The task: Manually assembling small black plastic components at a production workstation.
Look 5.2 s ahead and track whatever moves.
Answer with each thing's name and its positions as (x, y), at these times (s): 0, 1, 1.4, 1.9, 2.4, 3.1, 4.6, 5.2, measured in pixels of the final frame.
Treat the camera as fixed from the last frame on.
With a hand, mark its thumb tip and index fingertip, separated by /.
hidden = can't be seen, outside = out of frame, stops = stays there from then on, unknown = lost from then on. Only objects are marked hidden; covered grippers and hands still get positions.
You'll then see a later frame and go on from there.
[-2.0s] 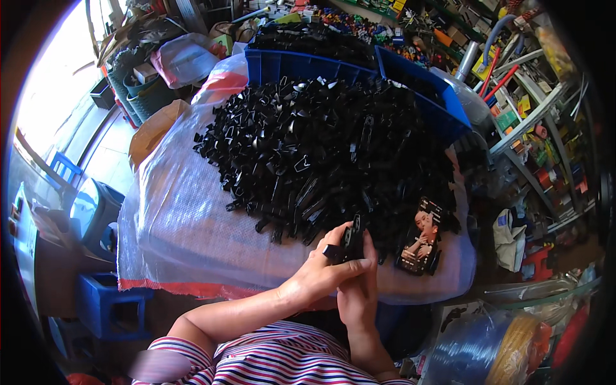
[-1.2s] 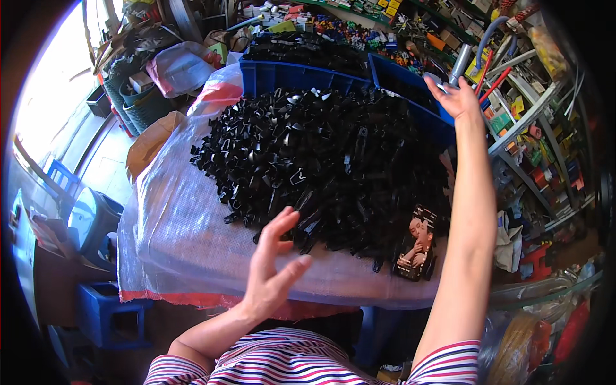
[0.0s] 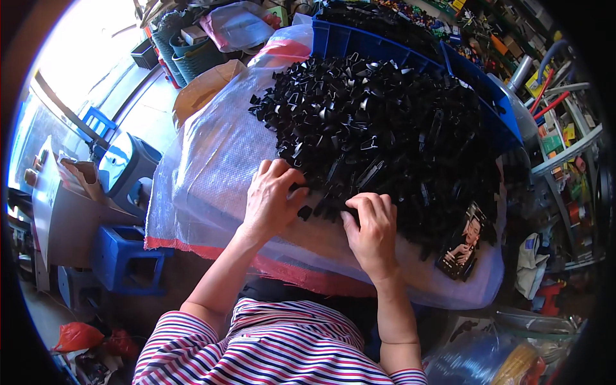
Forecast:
long black plastic piece: hidden (343, 235) (339, 243) (356, 241) (370, 243) (324, 245) (229, 186) (302, 201)
small black plastic cap: hidden (295, 194) (317, 211) (347, 234) (355, 227) hidden hidden hidden
long black plastic piece: hidden (287, 181) (287, 181) (287, 181) (287, 181) (287, 181) (299, 187) (363, 234)
small black plastic cap: hidden hidden hidden hidden hidden hidden (257, 182) (332, 210)
left hand: (299, 191)/(299, 178) (290, 197)/(295, 192) (326, 230)/(331, 223) (345, 217)/(349, 222) (352, 214)/(353, 219) (306, 231)/(321, 229) (251, 181)/(256, 168) (328, 200)/(331, 197)
right hand: (348, 213)/(352, 205) (335, 235)/(343, 222) (324, 249)/(339, 225) (344, 246)/(361, 227) (372, 251)/(377, 245) (330, 254)/(337, 252) (302, 200)/(313, 195) (359, 239)/(361, 227)

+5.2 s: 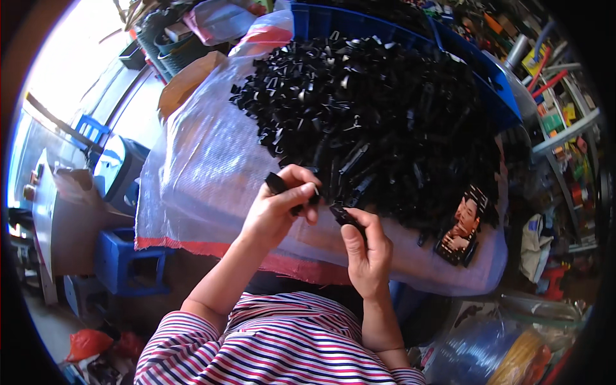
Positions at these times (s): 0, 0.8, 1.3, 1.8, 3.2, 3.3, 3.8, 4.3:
long black plastic piece: (282, 190) (292, 215) (244, 201) (278, 204) (299, 216) (300, 217) (294, 205) (293, 224)
long black plastic piece: (348, 220) (329, 220) (258, 195) hidden hidden hidden hidden hidden
small black plastic cap: (314, 196) (320, 211) hidden hidden hidden hidden hidden hidden
long black plastic piece: hidden hidden hidden (332, 206) (344, 237) (343, 239) (355, 231) (335, 235)
left hand: (309, 187)/(313, 183) (318, 207)/(323, 205) (243, 189)/(259, 179) (278, 207)/(287, 191) (327, 221)/(335, 212) (329, 217)/(335, 210) (326, 204)/(327, 201) (326, 221)/(326, 216)
right hand: (343, 226)/(346, 213) (333, 224)/(335, 221) (306, 186)/(306, 169) (334, 215)/(339, 202) (342, 229)/(349, 222) (342, 230)/(347, 224) (353, 239)/(356, 231) (336, 240)/(336, 241)

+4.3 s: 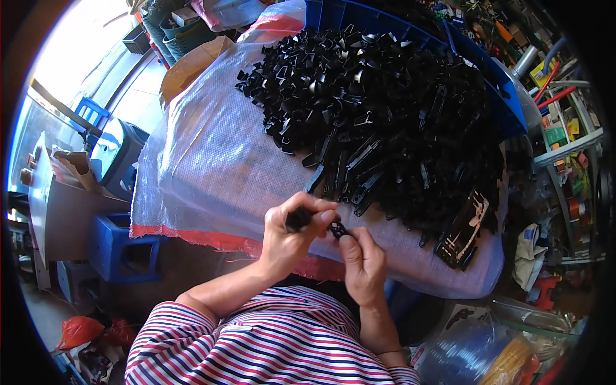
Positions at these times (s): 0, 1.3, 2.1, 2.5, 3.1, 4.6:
long black plastic piece: (297, 218) (295, 200) (302, 196) (310, 195) (308, 213) hidden
left hand: (332, 217)/(332, 212) (313, 206)/(320, 193) (334, 196)/(333, 196) (344, 202)/(341, 197) (335, 209)/(332, 203) (270, 142)/(266, 130)
right hand: (341, 237)/(339, 237) (338, 228)/(355, 211) (331, 232)/(348, 203) (366, 234)/(364, 223) (340, 225)/(343, 221) (390, 175)/(391, 162)

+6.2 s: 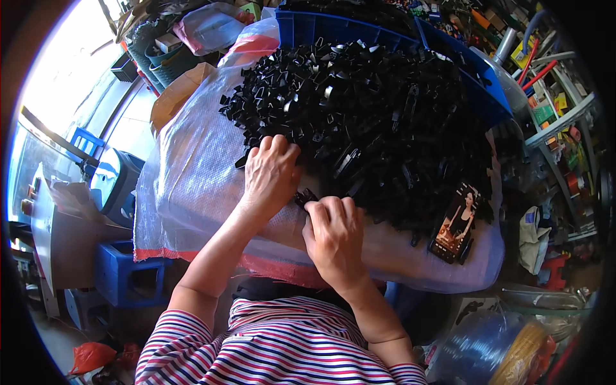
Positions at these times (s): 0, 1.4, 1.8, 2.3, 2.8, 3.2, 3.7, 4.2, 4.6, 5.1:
long black plastic piece: (307, 201) (351, 251) (351, 251) (352, 249) (352, 249) (352, 248) (358, 241) (378, 244) (360, 254) (342, 252)
small black plastic cap: hidden hidden hidden hidden hidden hidden (275, 202) (269, 195) (289, 200) (315, 220)
left hand: (298, 168)/(295, 157) (345, 132)/(348, 126) (296, 132)/(297, 130) (315, 148)/(330, 128) (280, 142)/(289, 135) (281, 162)/(289, 154) (273, 202)/(277, 194) (264, 194)/(266, 189) (286, 199)/(290, 192) (309, 208)/(315, 213)
right hand: (314, 217)/(312, 207) (353, 260)/(357, 245) stops

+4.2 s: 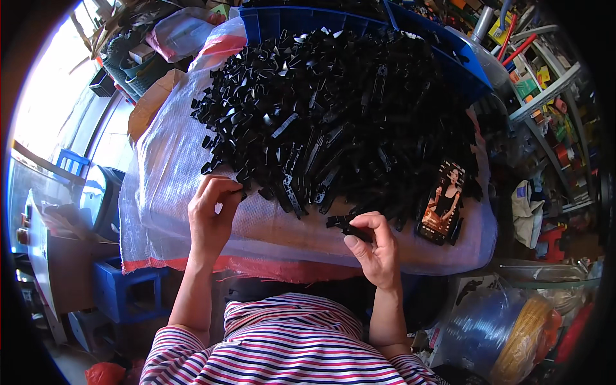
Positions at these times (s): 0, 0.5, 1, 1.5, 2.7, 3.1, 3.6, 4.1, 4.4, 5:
long black plastic piece: (357, 232) (339, 244) (318, 244) (319, 239) (316, 241) (322, 236) (312, 232) (306, 229) (306, 229) (287, 231)
small black plastic cap: (241, 194) (259, 198) (287, 215) (294, 217) (294, 219) (295, 216) (297, 223) (291, 220) (293, 220) hidden
left hand: (236, 194)/(237, 188) (256, 196)/(260, 189) (279, 202)/(286, 207) (285, 202)/(293, 207) (287, 204)/(293, 210) (286, 203)/(294, 208) (293, 214)/(298, 214) (286, 208)/(293, 209) (289, 210)/(294, 211) (274, 220)/(280, 218)
right hand: (347, 237)/(353, 222) (329, 248)/(334, 228) (315, 251)/(317, 233) (315, 248)/(319, 233) (313, 248)/(317, 236) (323, 243)/(323, 233) (317, 241)/(319, 235) (312, 239)/(314, 233) (313, 236)/(315, 234) (287, 233)/(290, 232)

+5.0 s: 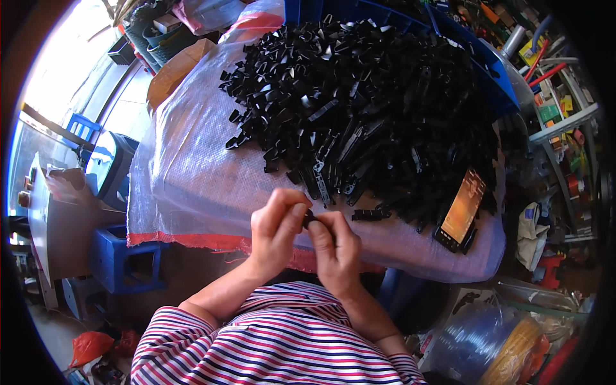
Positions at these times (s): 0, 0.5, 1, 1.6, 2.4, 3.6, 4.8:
long black plastic piece: (311, 220) (203, 141) (266, 178) (294, 181) (295, 211) (233, 173) (295, 198)
long black plastic piece: (370, 215) (360, 217) (352, 223) (332, 227) (321, 214) hidden hidden
long black plastic piece: hidden hidden hidden hidden hidden (351, 217) (338, 218)
left hand: (300, 207)/(306, 206) (228, 146)/(230, 138) (281, 184)/(284, 171) (309, 192)/(320, 189) (314, 216)/(319, 197) (263, 171)/(261, 167) (328, 202)/(325, 198)
right hand: (312, 222)/(313, 221) (365, 225)/(366, 205) (345, 234)/(364, 216) (332, 235)/(339, 221) (330, 219)/(332, 215) (357, 223)/(346, 207) (350, 228)/(347, 222)

